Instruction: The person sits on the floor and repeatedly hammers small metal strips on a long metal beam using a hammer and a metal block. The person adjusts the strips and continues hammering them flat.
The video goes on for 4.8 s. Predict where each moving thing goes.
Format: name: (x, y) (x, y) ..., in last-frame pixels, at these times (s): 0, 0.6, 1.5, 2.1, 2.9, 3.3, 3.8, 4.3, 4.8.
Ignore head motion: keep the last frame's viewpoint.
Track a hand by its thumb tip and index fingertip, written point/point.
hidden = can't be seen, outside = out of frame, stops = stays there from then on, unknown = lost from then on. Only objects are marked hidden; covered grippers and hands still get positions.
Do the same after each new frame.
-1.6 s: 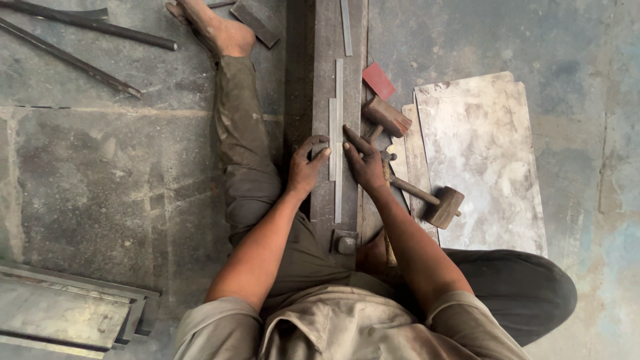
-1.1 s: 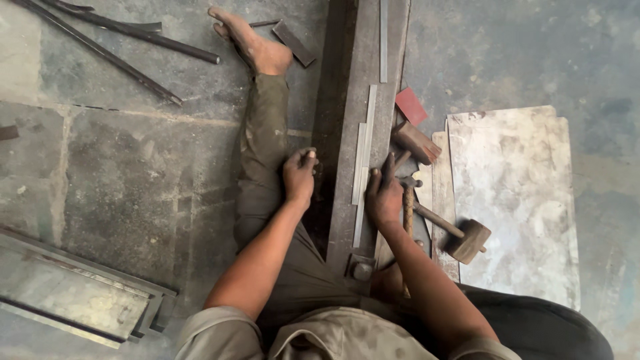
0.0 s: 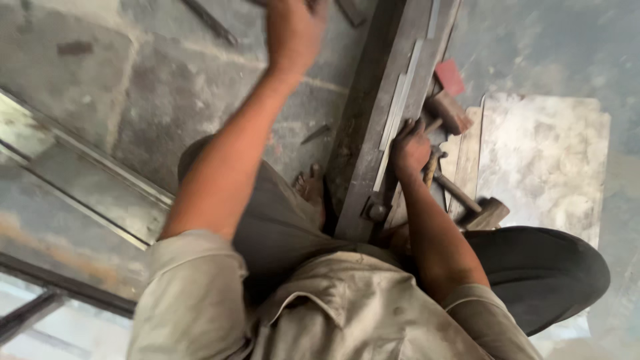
dark pointed metal scriber: (316, 134) (357, 91) (416, 29) (418, 39) (423, 39) (426, 41) (410, 40) (387, 156) (382, 172)
left hand: outside/(316, 1) (336, 105)/(334, 102) (410, 52)/(414, 24) (408, 58)/(415, 33) (411, 44)/(411, 37) (414, 40)/(407, 31) (395, 34)/(390, 36) (375, 142)/(371, 139) (372, 151)/(371, 149)

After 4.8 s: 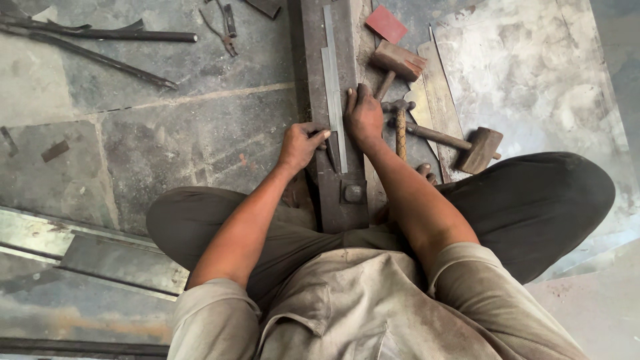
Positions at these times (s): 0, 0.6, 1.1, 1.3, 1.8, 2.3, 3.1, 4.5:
left hand: (329, 132)/(329, 129) (330, 133)/(329, 130) (331, 132)/(330, 129) (332, 131)/(333, 128) (332, 129)/(334, 126) (332, 129)/(334, 127) (332, 130)/(333, 127) (186, 35)/(199, 32)
right hand: (351, 89)/(357, 92) (351, 91)/(356, 88) (349, 106)/(359, 100) (353, 122)/(366, 104) (357, 174)/(353, 117) (353, 175)/(347, 119) (353, 176)/(348, 117) (436, 113)/(444, 122)

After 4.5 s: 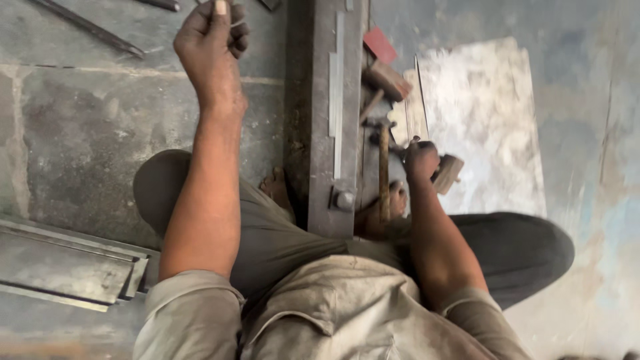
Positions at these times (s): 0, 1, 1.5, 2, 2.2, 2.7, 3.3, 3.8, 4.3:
ball-peen hammer: (384, 163) (384, 163) (384, 163) (384, 163) (384, 163) (384, 163) (386, 154) (384, 155) (383, 150)
short steel chisel: (220, 1) (220, 1) (220, 1) (220, 1) outside (189, 27) (117, 86) (148, 95) (301, 47)
left hand: (220, 5)/(234, 6) outside outside (237, 13)/outside (239, 15)/(232, 7) (231, 22)/(224, 23) (104, 77)/(118, 80) (139, 92)/(146, 88) (307, 44)/(304, 43)
right hand: (412, 134)/(416, 143) (360, 104)/(372, 83) (371, 106)/(372, 119) (364, 114)/(364, 126) (362, 116)/(357, 130) (354, 115)/(351, 129) (361, 160)/(377, 159) (362, 158)/(366, 165) (371, 159)/(372, 166)

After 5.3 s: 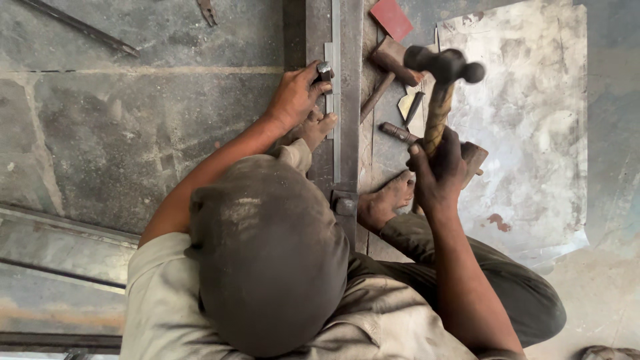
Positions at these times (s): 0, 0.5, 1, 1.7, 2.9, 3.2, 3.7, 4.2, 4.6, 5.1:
ball-peen hammer: (438, 108) (438, 119) (582, 192) (390, 115) (379, 116) (379, 114) (408, 79) (509, 1) (385, 108) (377, 134)
short steel chisel: (324, 74) (328, 78) (328, 78) (309, 45) (334, 16) (335, 12) (336, 14) (337, 19) (331, 13) (242, 61)
left hand: (330, 85)/(328, 67) (329, 89)/(328, 65) (332, 89)/(328, 65) (317, 50)/(316, 48) (342, 27)/(338, 3) (343, 28)/(337, 3) (341, 30)/(339, 2) (342, 32)/(335, 3) (339, 26)/(335, 6) (251, 66)/(247, 56)
right hand: (414, 147)/(438, 123) (421, 164)/(456, 127) (478, 194)/(549, 167) (380, 145)/(391, 117) (369, 139)/(380, 112) (369, 139)/(380, 112) (394, 122)/(414, 95) (444, 69)/(444, 61) (381, 149)/(398, 113) (380, 161)/(391, 133)

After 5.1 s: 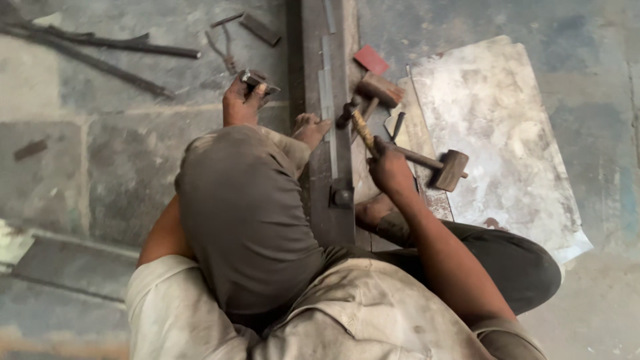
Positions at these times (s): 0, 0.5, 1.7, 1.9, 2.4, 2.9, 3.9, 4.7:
ball-peen hammer: (364, 133) (368, 135) (367, 139) (368, 142) (368, 141) (385, 125) (370, 146) (412, 123)
short steel chisel: (258, 82) (299, 114) (309, 124) (313, 127) (317, 127) (323, 125) (326, 128) (326, 123)
left hand: (264, 84)/(262, 78) (304, 117)/(304, 110) (313, 129)/(315, 124) (318, 132)/(319, 126) (323, 133)/(322, 125) (329, 132)/(328, 125) (330, 135)/(330, 123) (330, 139)/(330, 119)
right hand: (369, 158)/(376, 134) (370, 164)/(380, 142) (370, 165)/(380, 143) (372, 169)/(382, 147) (371, 169)/(380, 147) (384, 157)/(394, 135) (379, 173)/(385, 149) (407, 163)/(415, 143)

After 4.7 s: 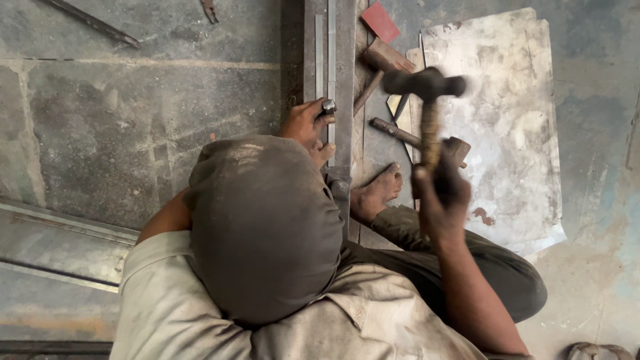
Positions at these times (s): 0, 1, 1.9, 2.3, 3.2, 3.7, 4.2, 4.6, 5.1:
ball-peen hammer: (431, 125) (395, 142) (387, 138) (586, 233) (593, 235) (391, 141) (393, 191) (394, 205) (394, 205)
short steel chisel: (328, 107) (327, 104) (334, 113) (329, 109) (332, 111) (328, 107) (335, 117) (334, 124) (294, 118)
long thin metal strip: (332, 80) (332, 80) (332, 80) (332, 80) (332, 80) (332, 80) (332, 80) (353, 140) (357, 145)
left hand: (331, 127)/(333, 103) (331, 122)/(331, 105) (334, 120)/(336, 104) (330, 116)/(333, 101) (329, 136)/(332, 106) (328, 115)/(328, 101) (330, 111)/(338, 107) (332, 125)/(337, 114) (310, 133)/(293, 118)
right hand: (419, 171)/(430, 147) (404, 180)/(415, 153) (399, 170)/(407, 149) (620, 246)/(603, 225) outside (391, 169)/(401, 155) (386, 181)/(392, 172) (373, 150)/(370, 146) (383, 148)/(383, 147)

